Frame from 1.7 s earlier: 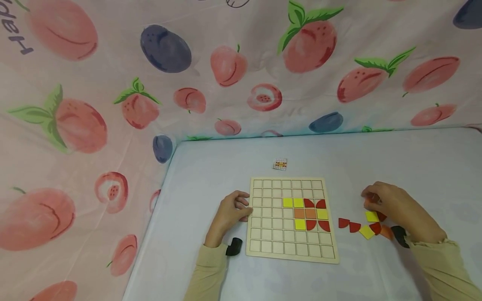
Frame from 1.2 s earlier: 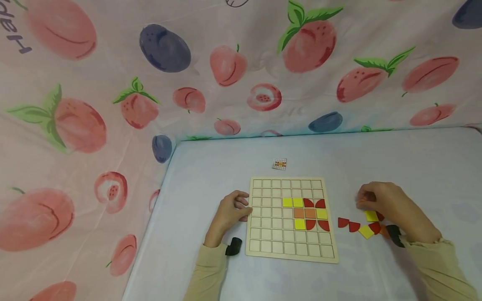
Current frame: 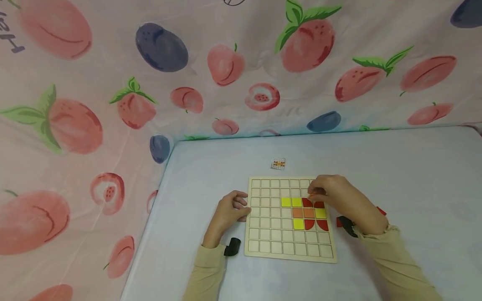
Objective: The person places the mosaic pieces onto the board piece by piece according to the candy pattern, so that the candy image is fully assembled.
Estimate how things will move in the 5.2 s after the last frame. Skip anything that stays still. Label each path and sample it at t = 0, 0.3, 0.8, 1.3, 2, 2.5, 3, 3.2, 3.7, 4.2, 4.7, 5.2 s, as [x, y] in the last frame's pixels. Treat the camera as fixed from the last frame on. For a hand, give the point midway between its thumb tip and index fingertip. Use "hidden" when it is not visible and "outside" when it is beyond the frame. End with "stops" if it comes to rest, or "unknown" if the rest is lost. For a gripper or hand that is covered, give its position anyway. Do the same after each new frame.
orange square tile: [310, 196] [302, 199] [290, 204] [287, 208] [286, 212] stops
right hand: [311, 200] [302, 201] [290, 205] [286, 211] [283, 211] [283, 212] [283, 212] [287, 210] [303, 210] [321, 208] [334, 212] [348, 215]

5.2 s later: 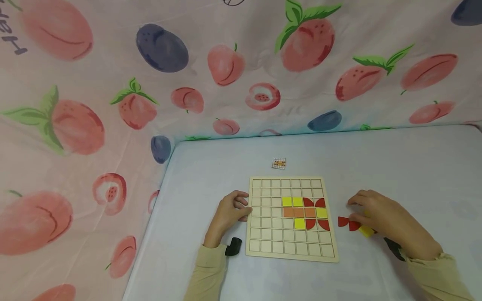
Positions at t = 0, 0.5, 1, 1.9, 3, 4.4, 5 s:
yellow square tile: [371, 215] [371, 215] [370, 215] [363, 215] [321, 214] [287, 223] [286, 222]
right hand: [349, 214] [361, 218] [362, 218] [360, 215] [317, 212] [280, 220] [282, 220]

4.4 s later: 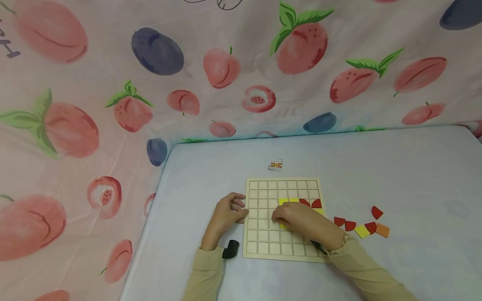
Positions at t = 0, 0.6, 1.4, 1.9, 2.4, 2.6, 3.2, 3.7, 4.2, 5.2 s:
right hand: [277, 222] [279, 222] [281, 224] [287, 222] [301, 221] [307, 220] [322, 218] [331, 220] stops

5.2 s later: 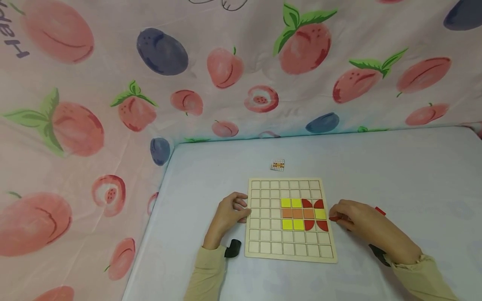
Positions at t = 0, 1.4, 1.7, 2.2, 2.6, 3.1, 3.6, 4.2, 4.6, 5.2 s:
red quarter-circle tile: [335, 217] [316, 207] [308, 205] [296, 203] [287, 204] [278, 202] stops
right hand: [334, 221] [315, 211] [309, 209] [296, 206] [285, 204] [278, 203] stops

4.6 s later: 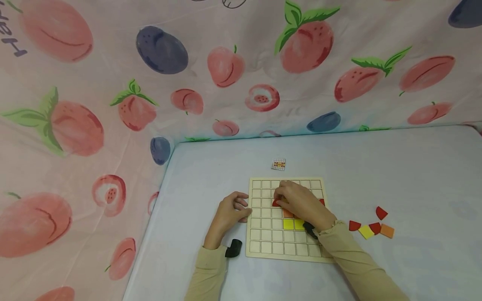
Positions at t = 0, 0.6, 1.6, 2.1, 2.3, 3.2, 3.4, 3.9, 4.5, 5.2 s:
right hand: [277, 203] [277, 204] [284, 204] [296, 205] [302, 207] [325, 213] [330, 215] [340, 221] [344, 227] [346, 226]

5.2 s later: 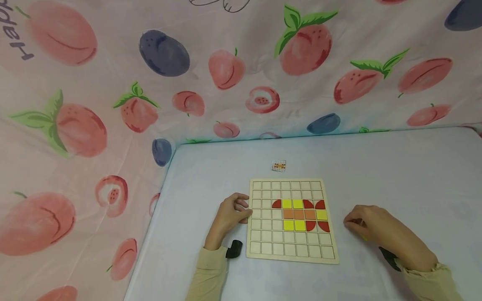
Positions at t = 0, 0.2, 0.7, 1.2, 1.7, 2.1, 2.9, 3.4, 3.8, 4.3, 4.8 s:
red quarter-circle tile: [354, 222] [357, 222] [355, 225] [351, 217] [338, 212] [320, 208] [294, 206] [283, 213] [279, 220] [278, 223] [278, 224]
right hand: [346, 226] [347, 226] [353, 225] [345, 221] [334, 217] [318, 212] [294, 207] [282, 212] [279, 218] [277, 221] [276, 223]

